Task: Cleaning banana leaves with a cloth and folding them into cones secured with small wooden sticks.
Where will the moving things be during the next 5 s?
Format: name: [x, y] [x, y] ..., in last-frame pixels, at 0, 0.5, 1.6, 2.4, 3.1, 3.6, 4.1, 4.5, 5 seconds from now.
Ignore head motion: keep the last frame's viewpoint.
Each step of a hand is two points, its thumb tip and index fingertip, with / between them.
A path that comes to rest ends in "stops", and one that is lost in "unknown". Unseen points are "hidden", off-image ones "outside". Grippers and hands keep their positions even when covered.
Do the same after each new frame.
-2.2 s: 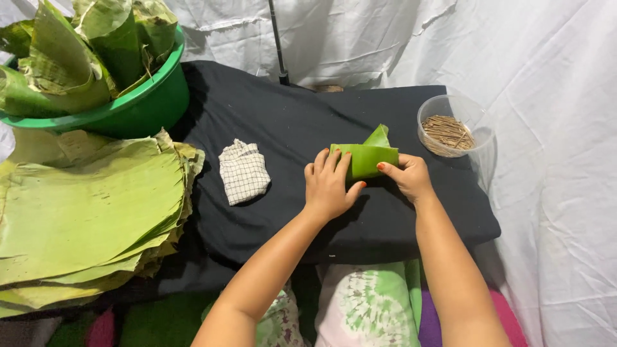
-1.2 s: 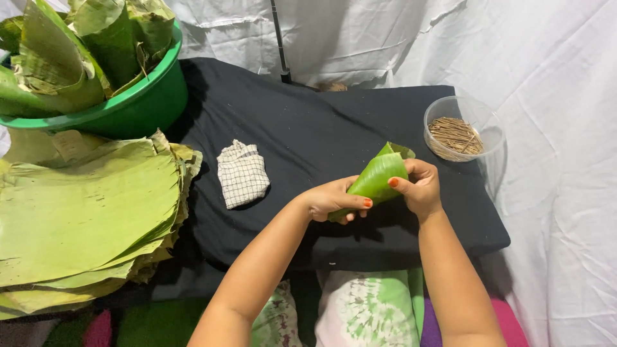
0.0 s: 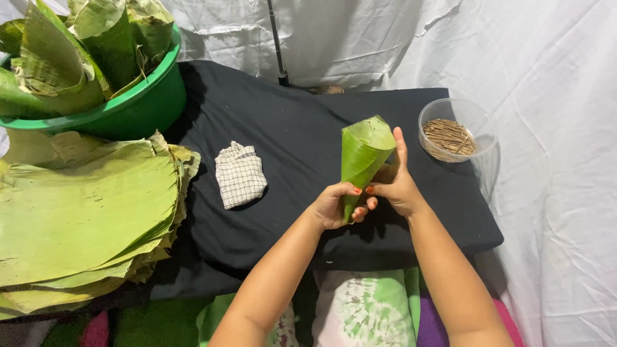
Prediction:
glossy green banana leaf cone: [363, 159] [364, 159] [338, 170] [334, 178] [375, 139] [376, 139] [373, 142] [374, 138] [377, 138]
left hand: [357, 192]/[375, 182] [361, 203]/[368, 168] [347, 177]/[346, 178] [338, 165]/[338, 168] [377, 142]/[368, 141] [379, 141]/[369, 141] [379, 143]/[371, 142] stops
right hand: [366, 187]/[402, 127] [367, 190]/[366, 177] [355, 184]/[361, 171] [353, 174]/[352, 177] [376, 173]/[381, 162] [436, 138]/[432, 139] [442, 154]/[444, 148] [439, 150]/[444, 152] [426, 137]/[419, 132]

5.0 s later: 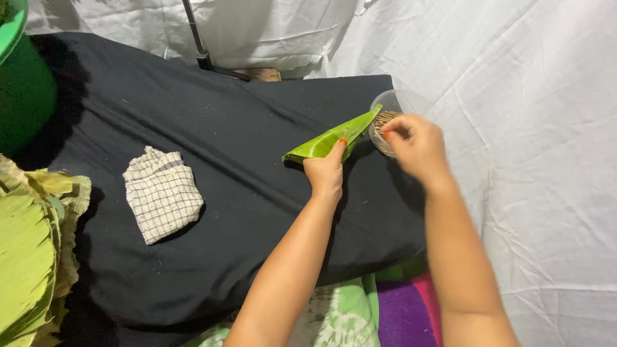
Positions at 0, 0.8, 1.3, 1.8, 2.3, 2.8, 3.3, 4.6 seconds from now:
glossy green banana leaf cone: [335, 138] [332, 141] [331, 142] [334, 140] [337, 141] [336, 139] [335, 139] [340, 98]
small wooden stick: [382, 133] [349, 145] [349, 145] [346, 144] [351, 144] [352, 144] [350, 143] hidden
left hand: [343, 143]/[332, 141] [345, 144]/[336, 143] [345, 145]/[336, 144] [338, 142]/[329, 140] [340, 144]/[332, 141] [337, 141]/[332, 140] [338, 141]/[332, 139] [348, 137]/[339, 125]
right hand: [392, 138]/[384, 133] [359, 148]/[351, 145] [358, 147]/[352, 145] [353, 145]/[345, 143] [352, 144]/[364, 148] [355, 143]/[376, 148] [351, 143]/[377, 145] [362, 147]/[361, 141]

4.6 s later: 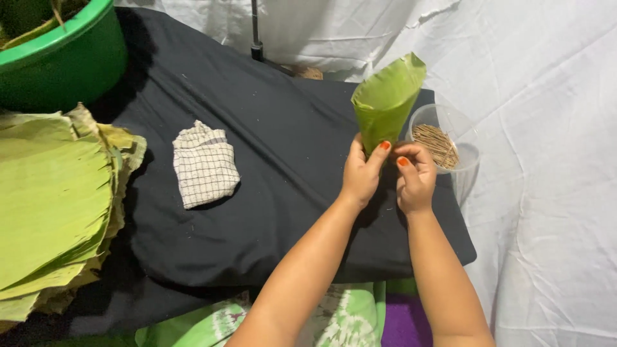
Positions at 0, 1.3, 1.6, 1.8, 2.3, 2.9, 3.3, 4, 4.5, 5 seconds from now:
glossy green banana leaf cone: [386, 108] [18, 20] outside outside outside stops
flat rectangular banana leaf: [43, 202] [43, 202] [43, 202] [43, 202] [43, 202] [43, 202] [9, 190] outside outside [2, 218]
left hand: [385, 146]/[377, 134] outside outside outside outside outside outside outside outside outside
right hand: [398, 157]/[396, 151] [122, 39]/outside outside outside [57, 16]/outside [106, 211]/[88, 196] [139, 217]/[142, 198] [131, 220]/[147, 184] [142, 220]/[145, 184] [143, 197]/[162, 175]

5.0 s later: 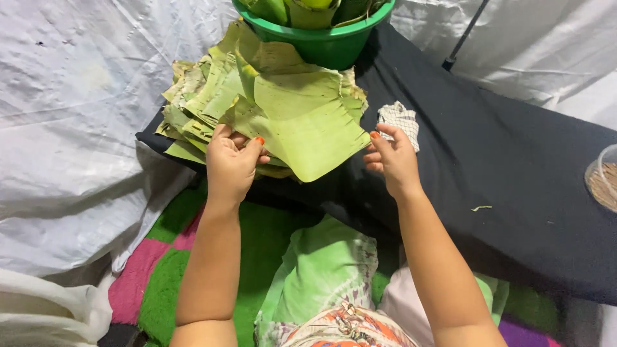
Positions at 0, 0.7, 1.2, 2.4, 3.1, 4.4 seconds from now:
flat rectangular banana leaf: [299, 120] [426, 145] [521, 171] [497, 172] stops
white checkered cloth: [399, 125] [399, 125] [399, 125] [391, 129] [471, 178] [466, 157]
left hand: [258, 141]/[249, 123] [338, 159]/[331, 140] [425, 173]/[406, 140] [416, 192]/[415, 179] [407, 186]/[408, 161] [397, 167]/[401, 161]
right hand: [370, 135]/[377, 127] [482, 164]/[497, 150] [572, 215]/[586, 207] [381, 152]/[381, 140] [470, 190]/[481, 174] [455, 176]/[466, 162]

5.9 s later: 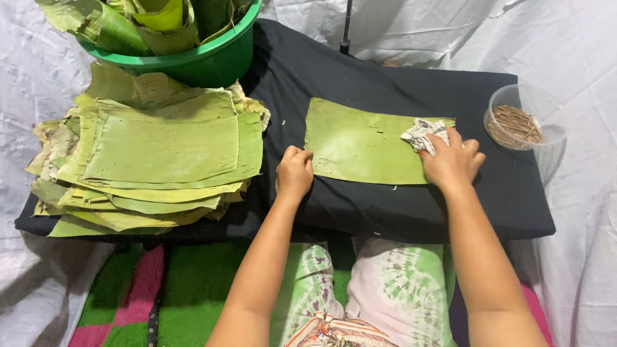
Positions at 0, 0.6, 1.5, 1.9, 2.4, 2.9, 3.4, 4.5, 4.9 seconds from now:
white checkered cloth: [425, 136] [417, 129] [424, 122] [374, 150] [432, 143] [397, 162] [397, 162] [320, 145] [364, 124]
left hand: [307, 161]/[311, 156] [304, 162]/[309, 157] [305, 162]/[310, 159] [304, 162]/[309, 159] [305, 162]/[310, 160] [304, 162]/[310, 160] [307, 161]/[308, 154] [353, 162]/[344, 147] [396, 143]/[390, 130]
right hand: [420, 152]/[427, 138] [412, 148]/[419, 131] [418, 138]/[428, 124] [375, 171]/[381, 147] [428, 162]/[439, 144] [431, 157]/[447, 142] [456, 170]/[455, 158] [453, 170]/[448, 163] [455, 170]/[447, 163]

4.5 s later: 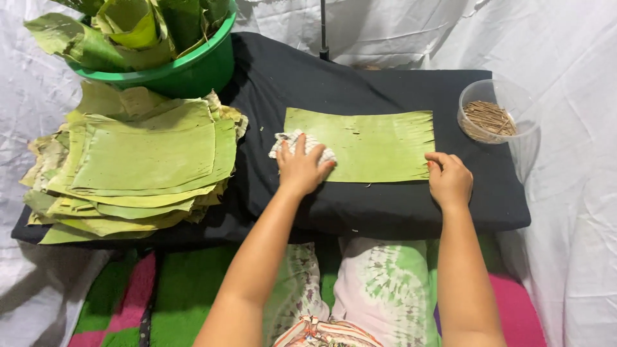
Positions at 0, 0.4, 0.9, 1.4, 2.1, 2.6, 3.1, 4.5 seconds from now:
flat rectangular banana leaf: [360, 147] [364, 147] [362, 146] [363, 145] [364, 145] [363, 145] [365, 144] [380, 155]
white checkered cloth: [301, 148] [338, 125] [322, 121] [314, 115] [283, 138] [266, 129] [268, 134] [268, 134]
left hand: [332, 163]/[323, 149] [370, 141]/[363, 129] [352, 142]/[346, 126] [325, 140]/[333, 122] [302, 159]/[297, 139] [286, 147]/[278, 127] [315, 178]/[315, 159] [304, 164]/[300, 163]
right hand: [431, 165]/[426, 158] [433, 165]/[425, 159] [435, 166]/[425, 160] [435, 165]/[426, 159] [436, 165]/[426, 160] [435, 165]/[426, 160] [436, 165]/[431, 156] [470, 165]/[466, 166]

